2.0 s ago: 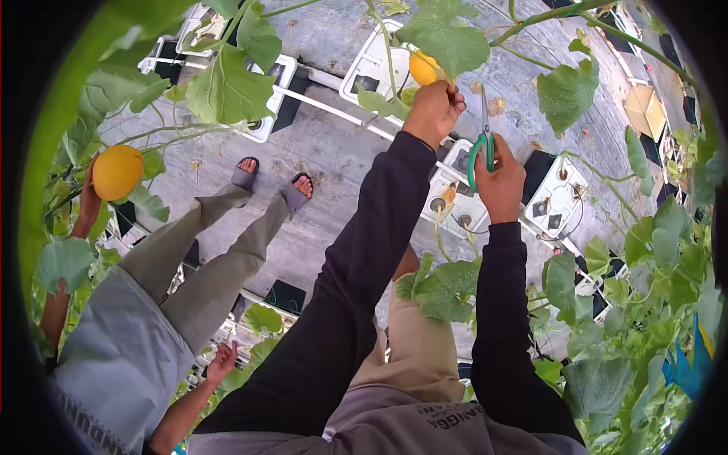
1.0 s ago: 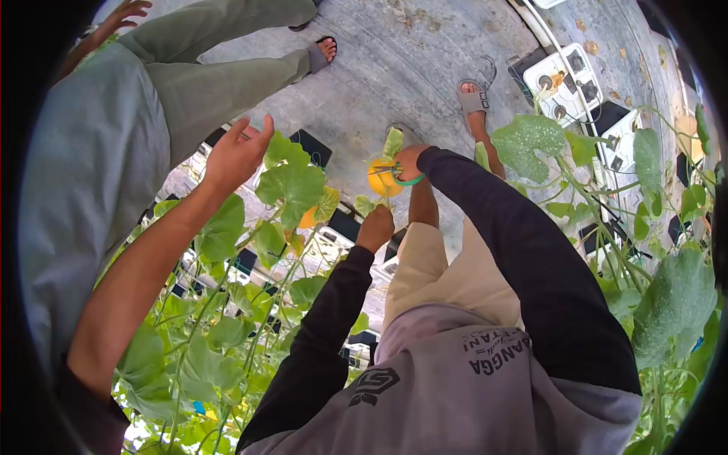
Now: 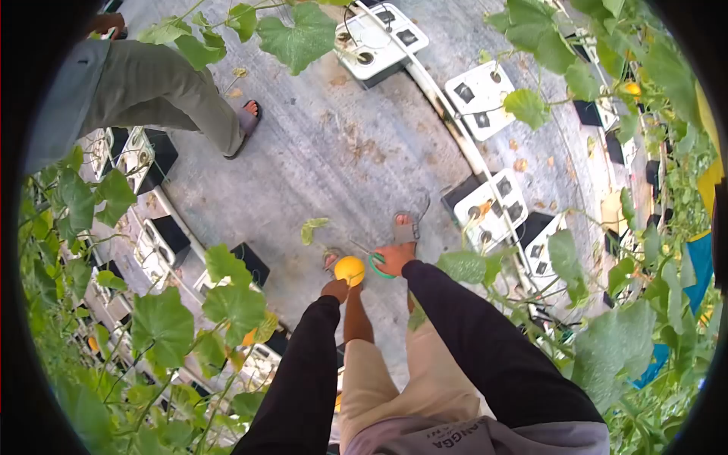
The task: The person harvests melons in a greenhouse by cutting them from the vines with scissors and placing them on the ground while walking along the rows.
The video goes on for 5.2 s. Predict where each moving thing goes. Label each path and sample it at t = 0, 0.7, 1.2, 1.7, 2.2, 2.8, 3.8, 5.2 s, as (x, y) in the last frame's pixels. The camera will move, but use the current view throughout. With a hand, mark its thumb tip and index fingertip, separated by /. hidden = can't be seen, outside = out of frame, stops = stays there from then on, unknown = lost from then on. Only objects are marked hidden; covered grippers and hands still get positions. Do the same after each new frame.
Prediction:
green-handled scissors: (375, 258) (370, 131) outside (435, 27) (446, 154) (423, 184) (110, 116) hidden
yellow melon: (349, 271) (324, 218) (344, 218) (344, 218) (344, 218) (344, 218) hidden hidden
left hand: (347, 288)/(343, 287) (297, 240)/(295, 229) outside outside outside (313, 108)/(289, 98) (175, 199)/(184, 198) unknown
right hand: (375, 265)/(374, 253) (361, 145)/(372, 121) outside (428, 26)/(429, 27) (438, 159)/(443, 149) (417, 193)/(424, 178) (106, 121)/(114, 109) unknown

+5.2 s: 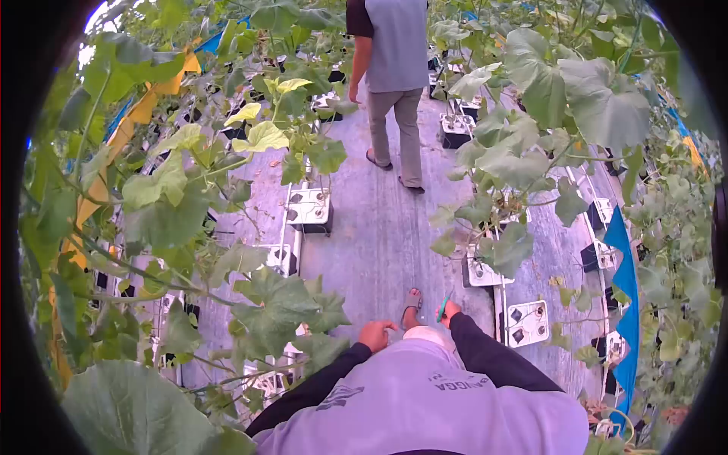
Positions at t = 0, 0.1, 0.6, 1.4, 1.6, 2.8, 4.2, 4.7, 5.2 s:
green-handled scissors: (444, 306) (437, 286) (401, 155) (398, 16) (393, 13) (390, 0) outside outside (385, 31)
left hand: (384, 333)/(394, 329) (383, 294)/(393, 287) (373, 133)/(366, 122) (380, 14)/(375, 6) (381, 12)/(376, 4) (384, 0)/outside outside outside (376, 26)/(374, 26)
right hand: (443, 296)/(441, 302) (437, 279)/(436, 285) (400, 145)/(396, 153) (391, 16)/(391, 16) (387, 13)/(385, 13) outside/(386, 2) outside outside (387, 31)/(387, 32)

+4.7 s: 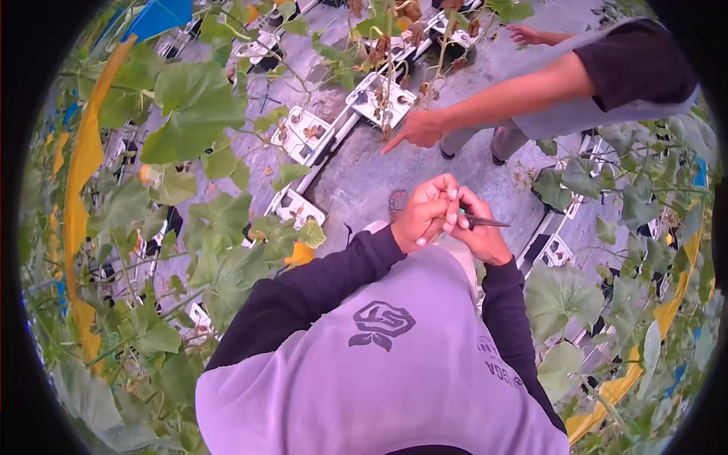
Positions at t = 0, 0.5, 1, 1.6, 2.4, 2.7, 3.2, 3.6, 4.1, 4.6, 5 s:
green-handled scissors: (470, 220) (470, 200) (431, 217) (405, 224) (362, 238) (340, 246) (374, 229) (391, 212) (394, 211) (433, 205) (447, 200)
yellow melon: (299, 254) (299, 254) (298, 260) (316, 237) (333, 273) (339, 286) (364, 266) (371, 252) (386, 241) (393, 216) (389, 209)
left hand: (451, 204)/(451, 194) (383, 279)/(384, 270) (307, 253)/(293, 260) (299, 261)/(299, 248) (311, 314)/(318, 296) (328, 292)/(330, 282) (370, 281)/(356, 259) (380, 266)/(364, 240) (390, 244)/(379, 230) (397, 208)/(386, 209) (390, 208)/(379, 208)
right hand: (445, 225)/(450, 207) (468, 213)/(471, 206) (427, 222)/(428, 219) (403, 220)/(400, 225) (331, 250)/(324, 248) (342, 247)/(332, 244) (382, 228)/(372, 229) (402, 212)/(393, 209) (404, 214)/(393, 207) (435, 208)/(434, 199) (448, 203)/(448, 197)

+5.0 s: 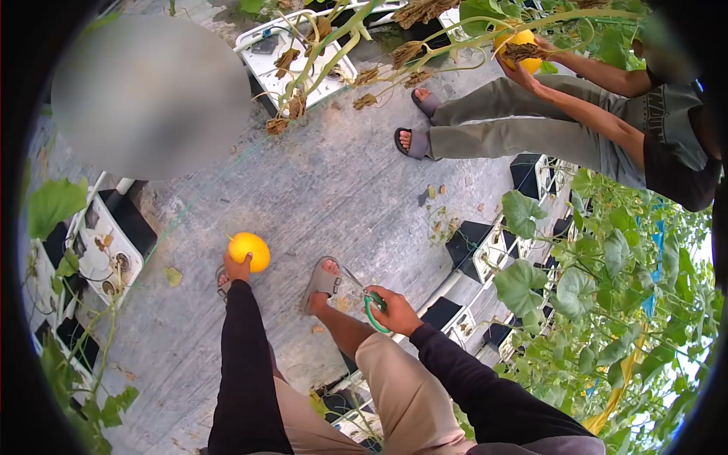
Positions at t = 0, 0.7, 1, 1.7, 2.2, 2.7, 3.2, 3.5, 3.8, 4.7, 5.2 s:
green-handled scissors: (369, 298) (397, 285) (421, 291) (414, 302) (412, 294) (434, 294) (466, 283) (542, 110) (490, 9) (558, 138) (565, 202)
yellow melon: (518, 49) (518, 49) (518, 49) (518, 49) (518, 49) (514, 35) (491, 37) (480, 29) (468, 25) (522, 137) (513, 235)
left hand: (250, 252)/(232, 248) (216, 291)/(203, 278) (416, 165)/(406, 157) (267, 325)/(263, 313) (324, 239)/(316, 230) (524, 21)/(491, 27) (507, 26)/(477, 26) (492, 17)/(473, 13) (479, 10)/(459, 8) (551, 148)/(505, 106) (555, 296)/(476, 152)
right hand: (372, 306)/(371, 291) (394, 291)/(398, 272) (417, 287)/(419, 281) (410, 300)/(414, 295) (409, 294)/(412, 287) (430, 296)/(434, 285) (461, 286)/(466, 273) (537, 119)/(545, 105) (493, 5)/(486, 11) (561, 147)/(549, 128) (573, 227)/(554, 196)

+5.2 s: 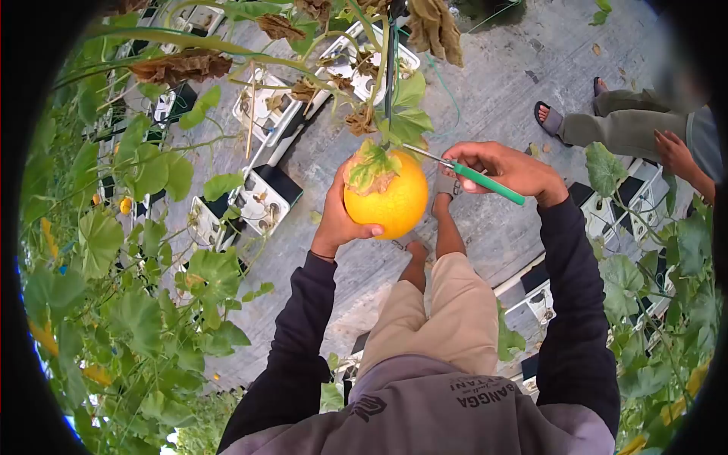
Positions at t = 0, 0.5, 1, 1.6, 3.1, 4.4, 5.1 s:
green-handled scissors: (458, 168) (368, 239) (386, 241) (417, 257) (444, 260) (605, 172) (660, 136)
yellow melon: (386, 193) (325, 226) (347, 242) (358, 272) (356, 227) hidden hidden
left hand: (384, 228)/(363, 155) (334, 262)/(297, 198) (349, 278)/(321, 209) (304, 267)/(350, 242) (355, 237)/(353, 240) (477, 183)/(474, 177) (618, 56)/(604, 59)
right hand: (464, 188)/(447, 164) (373, 246)/(365, 237) (380, 257)/(380, 241) (425, 240)/(405, 264) (440, 257)/(443, 262) (605, 163)/(603, 159) (662, 128)/(660, 132)

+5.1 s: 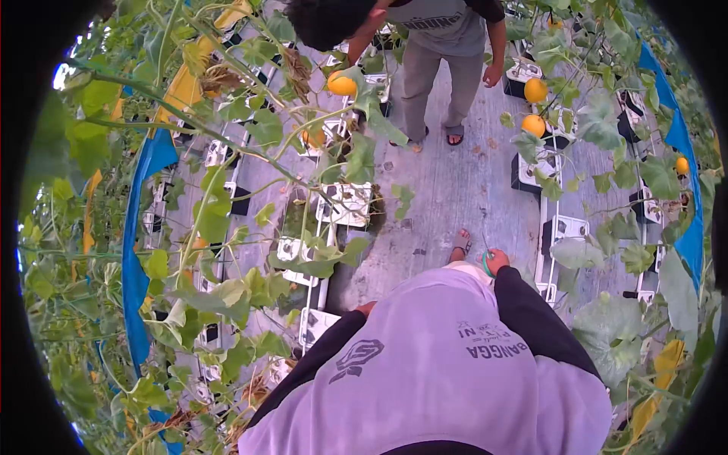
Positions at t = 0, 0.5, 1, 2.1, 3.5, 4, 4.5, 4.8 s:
green-handled scissors: (486, 259) (504, 222) (506, 180) (497, 156) (499, 163) (492, 158) stops
left hand: (388, 307)/(391, 304) (434, 226)/(435, 217) (463, 57)/(457, 42) outside outside outside outside (570, 12)/outside
right hand: (480, 255)/(488, 250) (497, 221)/(503, 220) (499, 177)/(506, 176) (495, 160)/(494, 157) (499, 164)/(499, 162) (492, 160)/(492, 157) stops

